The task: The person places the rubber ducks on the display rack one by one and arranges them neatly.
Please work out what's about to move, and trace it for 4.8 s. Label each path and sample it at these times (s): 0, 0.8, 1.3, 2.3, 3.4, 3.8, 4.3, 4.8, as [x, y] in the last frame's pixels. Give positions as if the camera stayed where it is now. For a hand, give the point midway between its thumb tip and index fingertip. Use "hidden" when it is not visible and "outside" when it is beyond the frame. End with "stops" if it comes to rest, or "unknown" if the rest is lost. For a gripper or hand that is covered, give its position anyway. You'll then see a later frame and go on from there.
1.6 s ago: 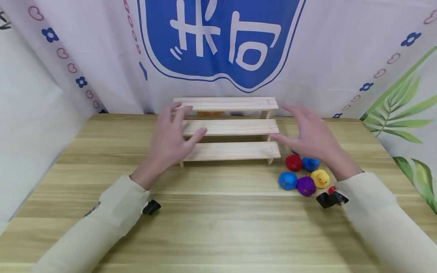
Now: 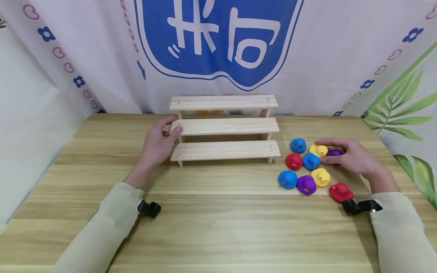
yellow rubber duck: [318, 151] [318, 144] [309, 136] [274, 113] [223, 101] [209, 97] [196, 100] [193, 100]
right hand: [311, 150] [310, 143] [302, 134] [267, 113] [217, 101] [204, 96] [190, 98] [187, 99]

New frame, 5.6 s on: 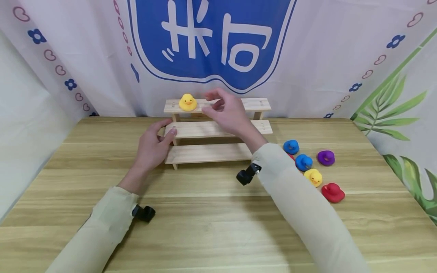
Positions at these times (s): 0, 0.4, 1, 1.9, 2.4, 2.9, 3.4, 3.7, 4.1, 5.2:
blue rubber duck: [291, 147] [291, 147] [291, 147] [290, 146] [291, 146] [289, 142] [284, 127] [274, 121] [257, 114] [227, 102]
right hand: [197, 102] [222, 110] [262, 121] [282, 142] [281, 146] [279, 142] [274, 126] [266, 121] [250, 114] [220, 101]

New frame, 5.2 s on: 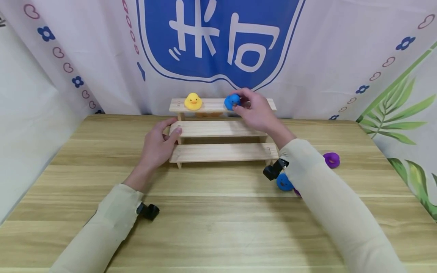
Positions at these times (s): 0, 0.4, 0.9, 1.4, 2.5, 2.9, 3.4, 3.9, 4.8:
purple rubber duck: [332, 160] [332, 160] [332, 160] [332, 160] [332, 160] [332, 160] [329, 160] [323, 147] [290, 118]
right hand: [225, 101] [226, 98] [239, 100] [267, 111] [315, 146] [316, 156] [318, 158] [314, 145] [283, 118]

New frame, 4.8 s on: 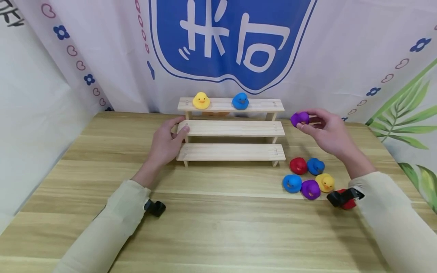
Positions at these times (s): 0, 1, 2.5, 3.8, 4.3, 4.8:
purple rubber duck: [300, 119] [273, 103] stops
blue rubber duck: [315, 166] [315, 166] [315, 166] [315, 165] [313, 164] [309, 148]
right hand: [291, 118] [266, 103] [297, 133] [307, 164] [305, 162] [301, 147]

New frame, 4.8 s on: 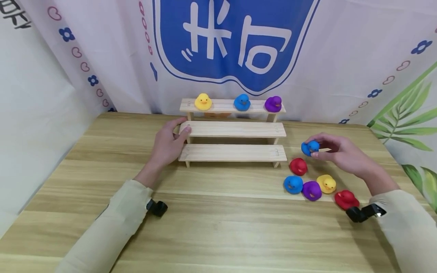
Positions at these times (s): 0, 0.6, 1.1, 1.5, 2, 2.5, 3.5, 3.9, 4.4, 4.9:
blue rubber duck: [310, 149] [294, 133] [270, 126] [248, 127] [226, 127] [212, 127] [205, 126] stops
right hand: [302, 148] [285, 135] [261, 127] [239, 127] [219, 127] [205, 126] [202, 122] [218, 128] [248, 135] [283, 143]

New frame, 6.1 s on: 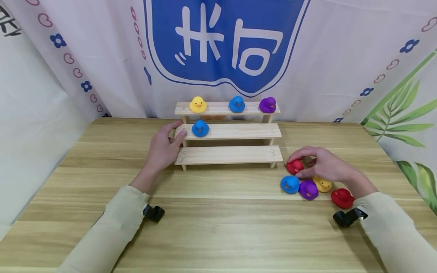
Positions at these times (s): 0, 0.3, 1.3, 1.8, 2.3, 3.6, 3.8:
red rubber duck: [295, 166] [295, 164] [283, 140] [263, 133] [249, 129] [240, 129] [240, 129]
right hand: [285, 168] [285, 165] [276, 141] [257, 133] [242, 129] [237, 129] [242, 129]

